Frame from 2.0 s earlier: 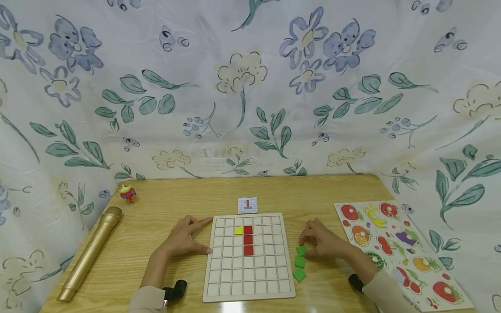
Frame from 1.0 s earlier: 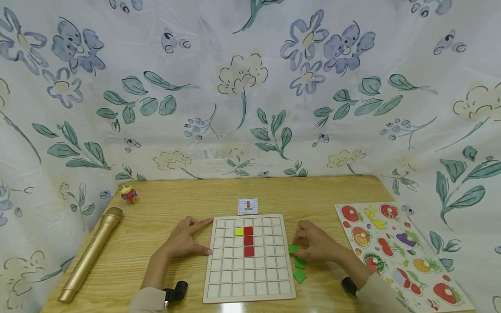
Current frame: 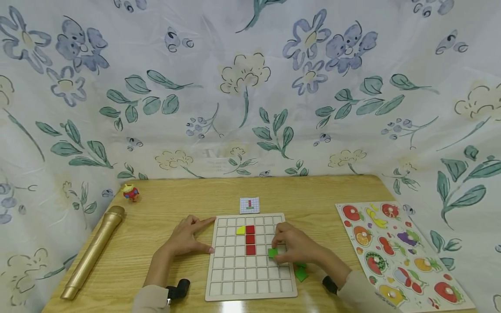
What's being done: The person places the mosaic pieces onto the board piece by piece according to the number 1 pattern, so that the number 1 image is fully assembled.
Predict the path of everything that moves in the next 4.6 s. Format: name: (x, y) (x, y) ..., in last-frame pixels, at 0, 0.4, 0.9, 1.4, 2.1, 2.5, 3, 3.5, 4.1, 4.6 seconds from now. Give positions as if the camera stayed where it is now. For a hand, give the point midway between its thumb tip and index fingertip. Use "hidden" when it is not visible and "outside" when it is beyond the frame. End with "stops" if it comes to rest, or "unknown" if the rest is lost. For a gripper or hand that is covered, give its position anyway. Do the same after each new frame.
green square mosaic tile: (273, 253) (265, 255) (254, 258) (247, 260) (241, 261) stops
right hand: (269, 257) (261, 259) (251, 261) (245, 263) (238, 264) (236, 264) (242, 264) (264, 263) (281, 265) (293, 272)

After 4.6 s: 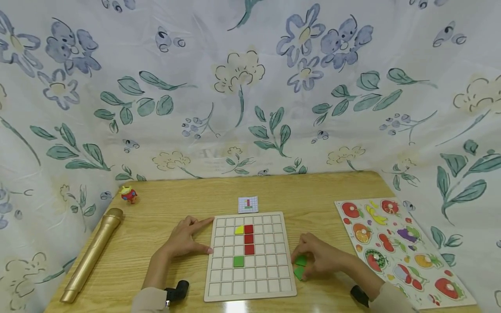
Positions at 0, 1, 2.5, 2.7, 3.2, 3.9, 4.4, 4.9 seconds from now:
green square mosaic tile: (299, 272) (299, 272) (271, 264) (270, 263) (264, 260) (254, 260) (250, 261) (249, 261)
right hand: (291, 271) (293, 275) (267, 267) (265, 267) (259, 263) (250, 263) (246, 264) (244, 263)

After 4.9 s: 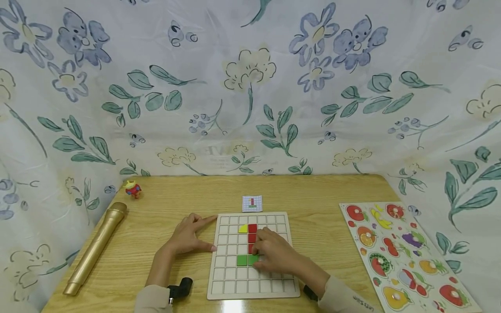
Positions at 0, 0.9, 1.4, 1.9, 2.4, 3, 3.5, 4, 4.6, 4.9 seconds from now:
green square mosaic tile: (306, 261) (306, 261) (306, 261) (306, 261) (305, 260) (304, 260) (302, 257) (295, 256) (289, 257) (284, 257)
right hand: (249, 262) (267, 263) (281, 258) (293, 260) (300, 264) (300, 264) (297, 260) (290, 259) (284, 260) (279, 260)

